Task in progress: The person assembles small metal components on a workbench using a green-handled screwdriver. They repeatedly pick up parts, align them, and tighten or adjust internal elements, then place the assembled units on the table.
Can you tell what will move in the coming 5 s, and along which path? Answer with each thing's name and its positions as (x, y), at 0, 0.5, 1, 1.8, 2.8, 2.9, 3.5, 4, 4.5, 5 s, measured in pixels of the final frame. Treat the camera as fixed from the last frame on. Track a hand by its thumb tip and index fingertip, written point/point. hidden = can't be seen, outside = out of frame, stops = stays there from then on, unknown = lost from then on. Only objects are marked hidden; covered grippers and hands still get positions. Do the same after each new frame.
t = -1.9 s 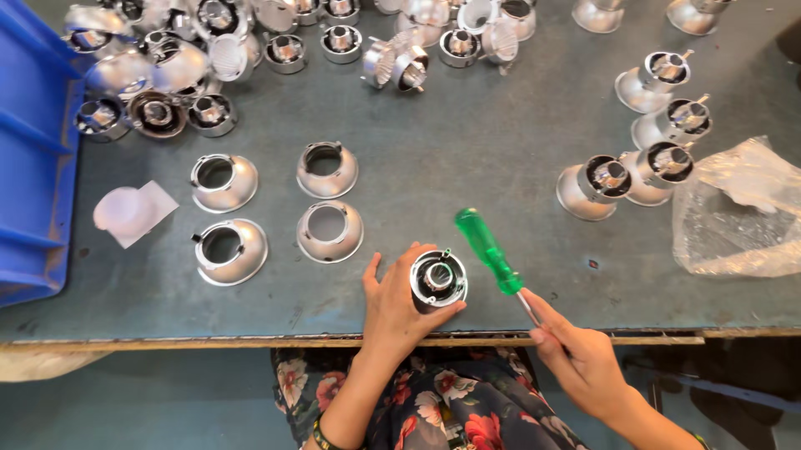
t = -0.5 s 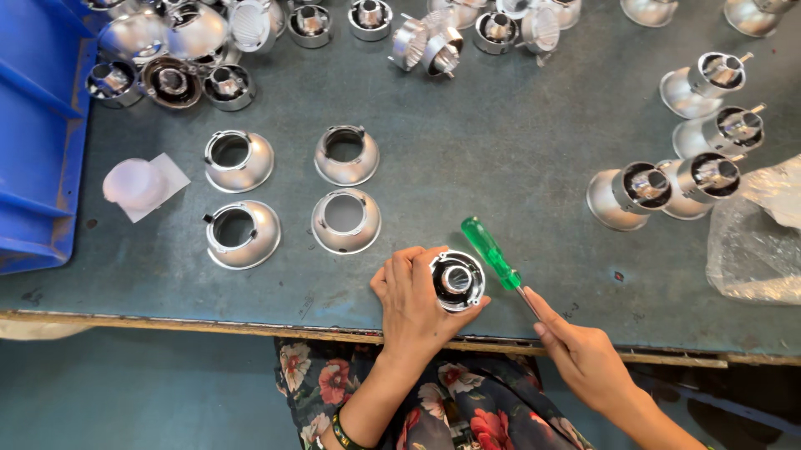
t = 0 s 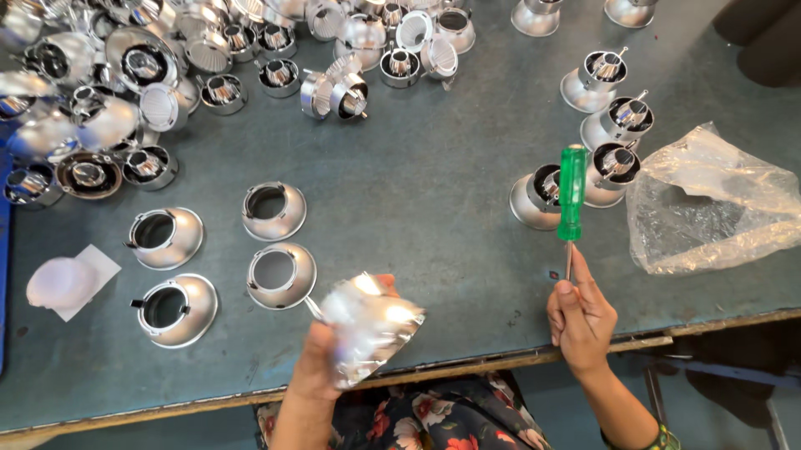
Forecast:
green-handled screwdriver: (569, 228) (601, 222) (586, 223) (571, 216) (567, 211) (567, 212) (565, 210) (555, 209) (543, 213) (505, 292)
assembled silver reflector unit: (367, 328) (499, 236) (451, 278) (411, 298) (400, 290) (400, 290) (405, 285) (395, 271) (393, 282) (411, 295)
left hand: (371, 336)/(386, 272) (499, 270)/(487, 195) (437, 308)/(443, 234) (365, 268)/(407, 261) (349, 260)/(400, 256) (349, 259)/(401, 257) (350, 257)/(399, 254) (338, 251)/(387, 246) (379, 295)/(354, 246) (435, 317)/(393, 263)
right hand: (563, 285)/(570, 246) (588, 276)/(591, 239) (577, 276)/(582, 239) (564, 272)/(570, 234) (561, 267)/(567, 232) (561, 267)/(567, 232) (559, 266)/(565, 228) (553, 266)/(559, 228) (542, 269)/(548, 231) (542, 358)/(531, 312)

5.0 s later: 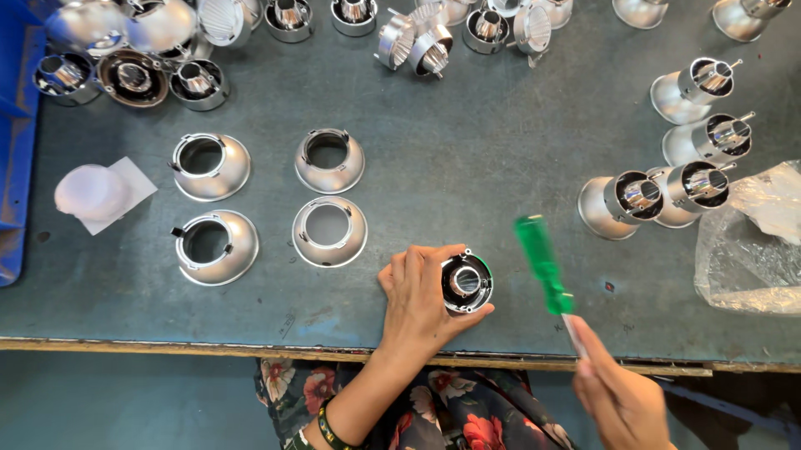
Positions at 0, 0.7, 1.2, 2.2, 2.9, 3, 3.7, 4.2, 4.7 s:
green-handled screwdriver: (557, 297) (511, 301) (561, 288) (625, 224) (688, 229) (690, 228) (704, 215) (707, 217) (575, 216)
assembled silver reflector unit: (464, 283) (460, 284) (452, 291) (424, 299) (626, 185) (644, 179) stops
silver reflector cone: (329, 231) (329, 231) (329, 231) (329, 231) (329, 231) (329, 231) (329, 231) (342, 227) (457, 262)
left hand: (488, 310)/(458, 248) (487, 308)/(450, 248) (478, 324)/(437, 251) (473, 316)/(452, 238) (625, 211)/(637, 148) (624, 212)/(636, 146) (430, 239)/(397, 177) (359, 240)/(316, 187) (470, 287)/(454, 218)
right hand: (584, 370)/(581, 323) (535, 367)/(528, 321) (602, 343)/(598, 304) (624, 281)/(621, 261) (667, 280)/(657, 261) (667, 280)/(659, 261) (679, 263)/(676, 256) (684, 267)/(680, 254) (575, 274)/(568, 252)

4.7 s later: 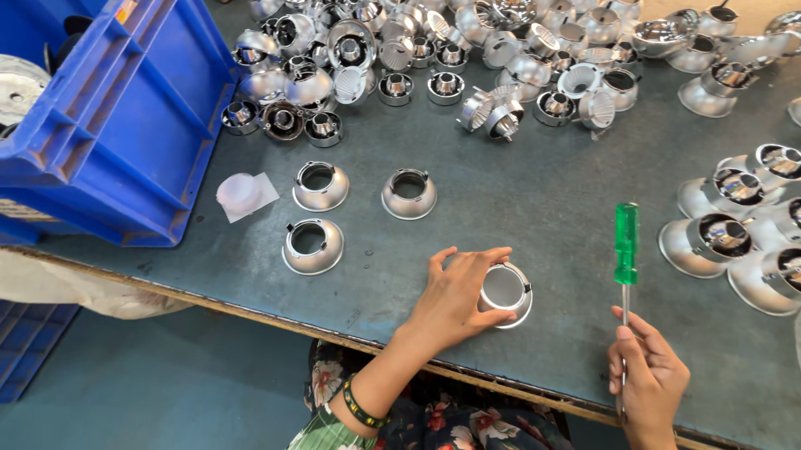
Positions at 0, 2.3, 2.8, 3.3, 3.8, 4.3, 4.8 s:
green-handled screwdriver: (626, 274) (598, 264) (594, 261) (590, 261) (587, 270) (521, 252) (524, 253)
round chrome insert: (283, 121) (347, 144) (380, 167) (383, 171) (482, 260) (502, 288) (505, 285)
round chrome insert: (240, 116) hidden (401, 130) (390, 136) stops
left hand: (513, 318)/(505, 251) (370, 119)/(338, 113) (420, 132)/(411, 117) (385, 200)/(393, 143) (481, 292)/(475, 216) (509, 322)/(494, 256) (524, 329)/(505, 246)
right hand: (623, 330)/(618, 309) (573, 293)/(573, 274) (584, 294)/(589, 274) (589, 308)/(588, 285) (574, 331)/(580, 304) (528, 309)/(523, 286) (533, 308)/(527, 288)

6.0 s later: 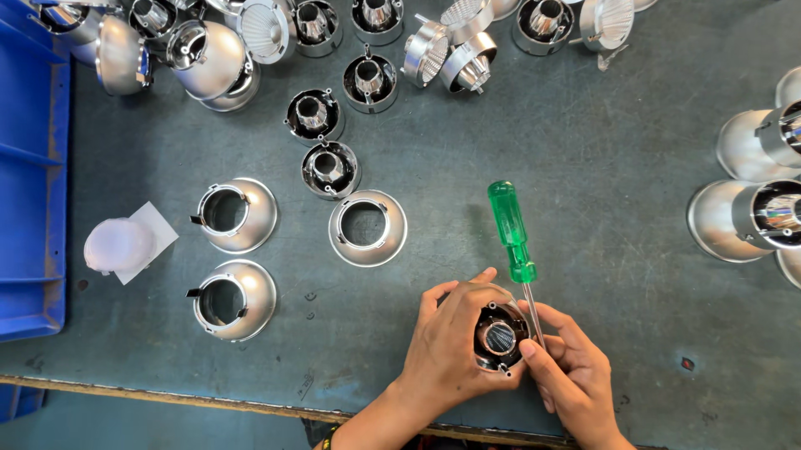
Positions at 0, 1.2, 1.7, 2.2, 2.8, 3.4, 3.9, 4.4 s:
green-handled screwdriver: (522, 269) (574, 369) (550, 361) (598, 372) (587, 387) (550, 373) (639, 386) (530, 353)
silver reflector cone: (493, 328) (478, 349) (475, 350) (468, 350) (460, 359) (471, 360) stops
round chrome insert: (499, 337) (472, 373) (470, 373) (468, 374) (466, 378) stops
left hand: (526, 358)/(501, 299) (509, 392)/(460, 324) (508, 392)/(461, 324) (504, 388)/(444, 312) (468, 409)/(445, 317) (507, 407)/(453, 333) stops
right hand: (530, 346)/(527, 305) outside/(612, 410) (592, 443)/(594, 400) (596, 441)/(597, 405) outside/(613, 401) outside/(587, 398) outside/(631, 407) (587, 424)/(580, 375)

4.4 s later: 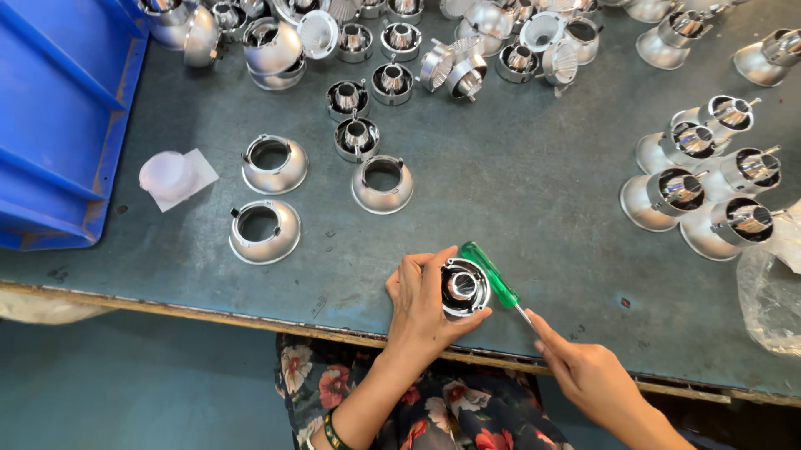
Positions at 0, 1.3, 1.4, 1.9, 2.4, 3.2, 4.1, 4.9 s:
green-handled screwdriver: (507, 296) (580, 326) (628, 343) (529, 317) (568, 323) (513, 308) (492, 258) (717, 279)
silver reflector cone: (461, 290) (462, 294) (461, 295) (453, 291) (450, 291) (432, 290) (423, 285) (607, 300)
round chrome insert: (462, 285) (463, 290) (463, 291) (453, 285) (452, 286) (442, 281) (427, 278) (628, 281)
left hand: (488, 316)/(451, 249) (492, 319)/(449, 262) (491, 318)/(449, 262) (478, 320)/(444, 253) (477, 316)/(438, 257) (449, 327)/(395, 240) (429, 315)/(395, 247) (612, 312)/(617, 254)
right hand: (553, 352)/(547, 309) (594, 399)/(589, 361) (603, 395)/(603, 356) (570, 383)/(565, 342) (567, 385)/(570, 344) (539, 365)/(533, 324) (529, 315)/(516, 270) (682, 324)/(686, 294)

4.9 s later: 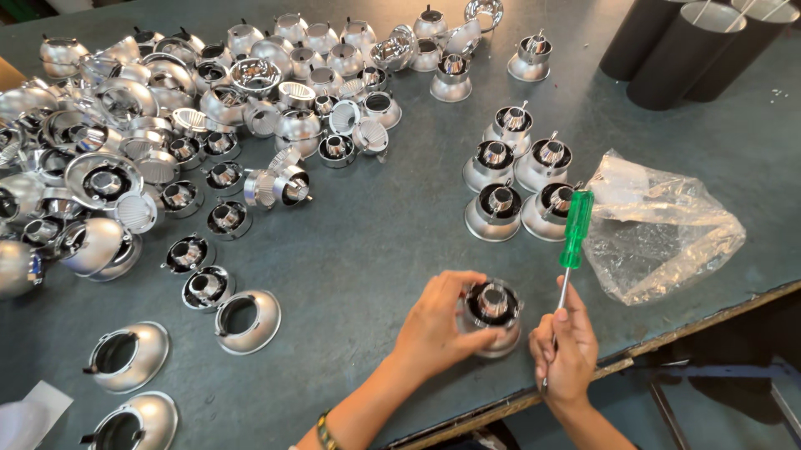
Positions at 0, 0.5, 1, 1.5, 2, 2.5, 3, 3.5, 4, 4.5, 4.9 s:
green-handled screwdriver: (571, 256) (570, 253) (552, 241) (538, 242) (539, 238) (532, 236) (533, 237) (529, 237) (530, 235) (523, 243) (525, 245)
silver reflector cone: (489, 325) (511, 235) stops
silver reflector cone: (248, 321) (248, 321) (248, 321) (248, 321) (248, 321) (248, 321) (248, 321) (259, 314) (265, 309) (320, 367) (327, 366)
round chrome insert: (492, 302) (516, 221) stops
left hand: (498, 334)/(478, 278) (515, 283)/(486, 227) (313, 310)/(268, 287) (281, 312)/(222, 284) (279, 304)/(212, 284) (281, 302)/(210, 281) (281, 304)/(214, 285) (283, 307)/(221, 286) (287, 308)/(229, 285) (351, 388)/(293, 337) (355, 394)/(302, 342)
right hand: (564, 310)/(559, 278) (564, 307)/(559, 274) (545, 297)/(545, 263) (529, 300)/(534, 264) (533, 296)/(535, 261) (530, 295)/(532, 258) (531, 296)/(533, 259) (527, 298)/(528, 260) (530, 294)/(531, 259) (522, 305)/(527, 269) (523, 306)/(529, 273)

